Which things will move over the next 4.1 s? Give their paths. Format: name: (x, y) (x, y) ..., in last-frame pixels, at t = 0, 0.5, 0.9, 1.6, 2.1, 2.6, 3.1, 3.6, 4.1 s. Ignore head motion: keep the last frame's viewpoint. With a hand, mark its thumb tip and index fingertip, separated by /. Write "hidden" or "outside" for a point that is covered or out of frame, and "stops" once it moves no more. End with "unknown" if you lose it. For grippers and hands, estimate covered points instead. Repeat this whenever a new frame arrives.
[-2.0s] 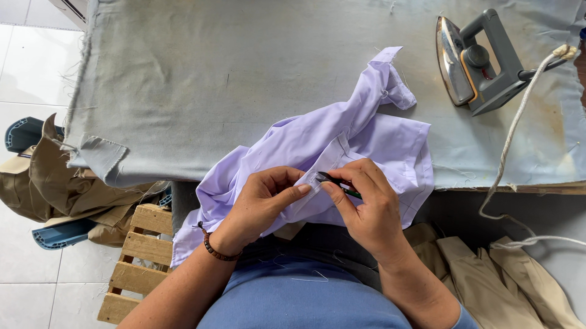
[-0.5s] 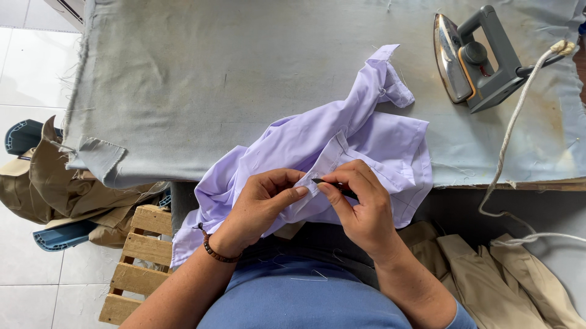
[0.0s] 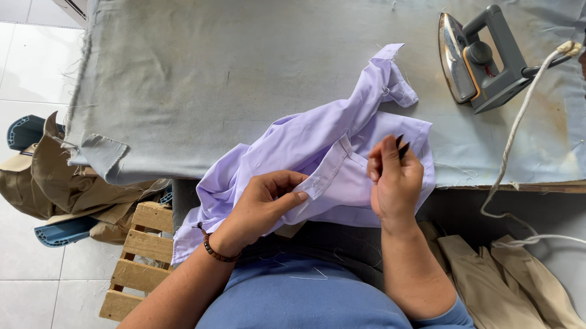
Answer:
black thread snips: (399, 152) (362, 174) (377, 181) (374, 206) (360, 206) (355, 205) (354, 204) (367, 200) (379, 192)
left hand: (315, 195)/(319, 185) (276, 188)/(289, 177) (341, 197)/(343, 182) (335, 200)/(334, 200) (330, 208)/(332, 207) (330, 210)/(335, 210) (326, 207)/(332, 205) (327, 203)/(329, 205) (325, 193)/(325, 198)
right hand: (392, 136)/(372, 156) (339, 182)/(342, 176) (343, 190)/(346, 188) (356, 200)/(344, 198) (354, 199)/(339, 211) (341, 202)/(333, 200) (339, 196)/(333, 202) (339, 204)/(342, 203) (365, 187)/(364, 166)

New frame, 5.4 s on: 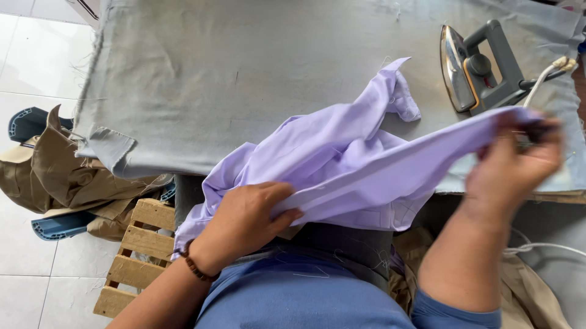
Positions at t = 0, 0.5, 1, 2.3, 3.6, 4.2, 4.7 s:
lavender shirt: (334, 163) (309, 162) (313, 103) (310, 114) (298, 115) stops
black thread snips: (526, 137) (431, 184) (336, 230) (301, 188) (299, 176) (282, 183) (279, 176)
left hand: (299, 212)/(279, 210) (196, 76)/(212, 54) outside (277, 207)/(279, 178) (261, 169)/(268, 156) (263, 175)/(270, 159) (265, 183)/(268, 157)
right hand: (502, 121)/(525, 120) (520, 289)/(496, 276) (354, 214)/(319, 209) (291, 192)/(288, 180) (293, 180)/(289, 160) (280, 186)/(276, 173) (274, 178)/(270, 169)

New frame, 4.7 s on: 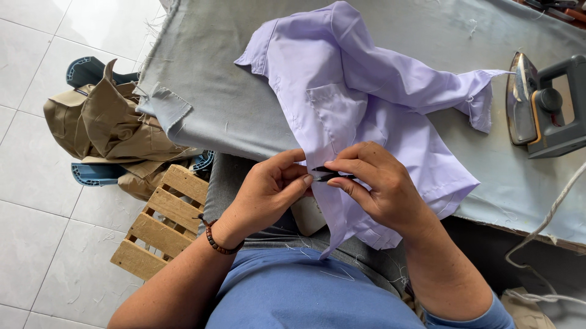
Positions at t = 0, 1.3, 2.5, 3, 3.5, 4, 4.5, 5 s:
lavender shirt: (359, 119) (357, 130) (354, 128) (351, 123) (350, 123) (356, 134) stops
black thread snips: (335, 175) (362, 220) (325, 167) (319, 164) (324, 173) (345, 207) (337, 168) (333, 172)
left hand: (314, 179)/(320, 154) (289, 140)/(292, 132) (299, 161)/(299, 147) (297, 161)/(293, 155) (295, 158)/(290, 164) (288, 145)/(287, 142) (300, 152)/(295, 145) (302, 158)/(296, 149)
right hand: (330, 176)/(328, 166) (333, 212)/(340, 200) (324, 170)/(322, 157) (320, 167)/(313, 153) (307, 195)/(310, 154) (318, 192)/(317, 187) (335, 172)/(333, 157) (331, 172)/(329, 162)

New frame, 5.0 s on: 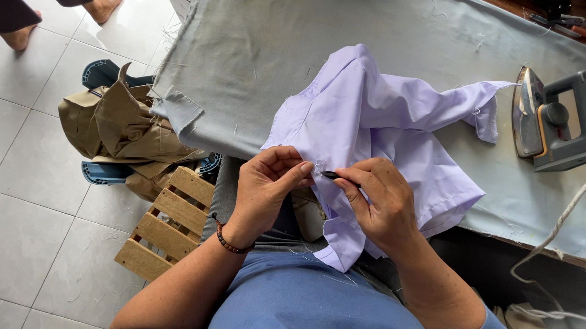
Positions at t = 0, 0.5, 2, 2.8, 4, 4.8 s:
lavender shirt: (366, 142) (366, 141) (366, 146) (374, 148) (360, 144) (322, 141)
black thread snips: (341, 178) (338, 174) (329, 207) (328, 233) (486, 115) (478, 135)
left hand: (310, 164)/(304, 155) (308, 165)/(305, 158) (286, 154)/(288, 151) (285, 157)/(278, 143) (313, 151)/(292, 117) (197, 110)/(204, 94)
right hand: (338, 178)/(337, 168) (333, 176)/(334, 162) (306, 198)/(321, 188) (302, 206)/(305, 207) (467, 107)/(451, 116) (465, 124)/(462, 121)

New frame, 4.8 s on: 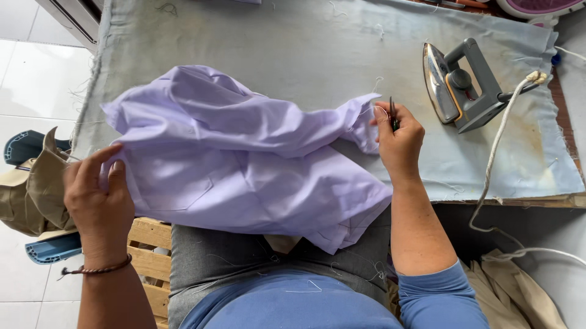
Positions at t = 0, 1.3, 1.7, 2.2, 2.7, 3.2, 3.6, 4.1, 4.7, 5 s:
lavender shirt: (252, 160) (231, 158) (228, 154) (240, 157) stops
black thread snips: (393, 116) (338, 164) (368, 158) (347, 192) (322, 189) stops
left hand: (116, 164)/(117, 147) (296, 188)/(285, 142) (299, 181)/(301, 189) (311, 184)/(309, 175) (294, 173)/(292, 169) (301, 178)/(298, 169) (302, 183)/(300, 172) (295, 178)/(296, 172) (300, 183)/(299, 174) (302, 191)/(295, 172)
right hand: (379, 109)/(376, 107) (313, 165)/(314, 169) (346, 151)/(341, 156) (310, 182)/(314, 180) (318, 189)/(322, 175) (321, 183)/(323, 177) (317, 187)/(321, 179) stops

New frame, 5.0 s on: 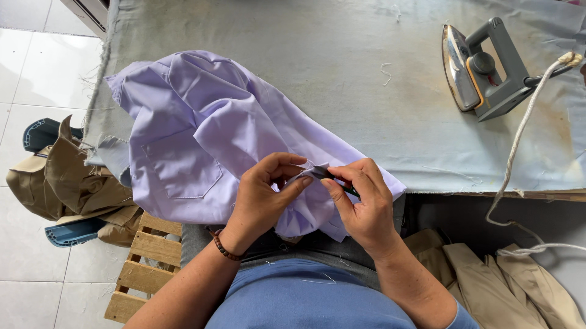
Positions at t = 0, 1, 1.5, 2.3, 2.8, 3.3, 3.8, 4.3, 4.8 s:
black thread snips: (336, 179) (337, 180) (335, 180) (349, 183) (327, 186) (322, 183) (320, 179) (325, 167) (341, 176)
left hand: (311, 181)/(304, 162) (301, 176)/(296, 157) (301, 176)/(298, 158) (306, 193)/(306, 190) (288, 177)/(297, 178) (293, 178)/(303, 176) (293, 179)/(304, 178) (292, 183)/(304, 180) (293, 183)/(295, 170)
right hand: (324, 177)/(329, 169) (330, 178)/(332, 173) (327, 177)/(329, 171) (306, 189)/(319, 161) (317, 187)/(318, 171) (316, 183)/(317, 172) (313, 179)/(316, 169) (327, 164)/(324, 163) (350, 157)/(324, 152)

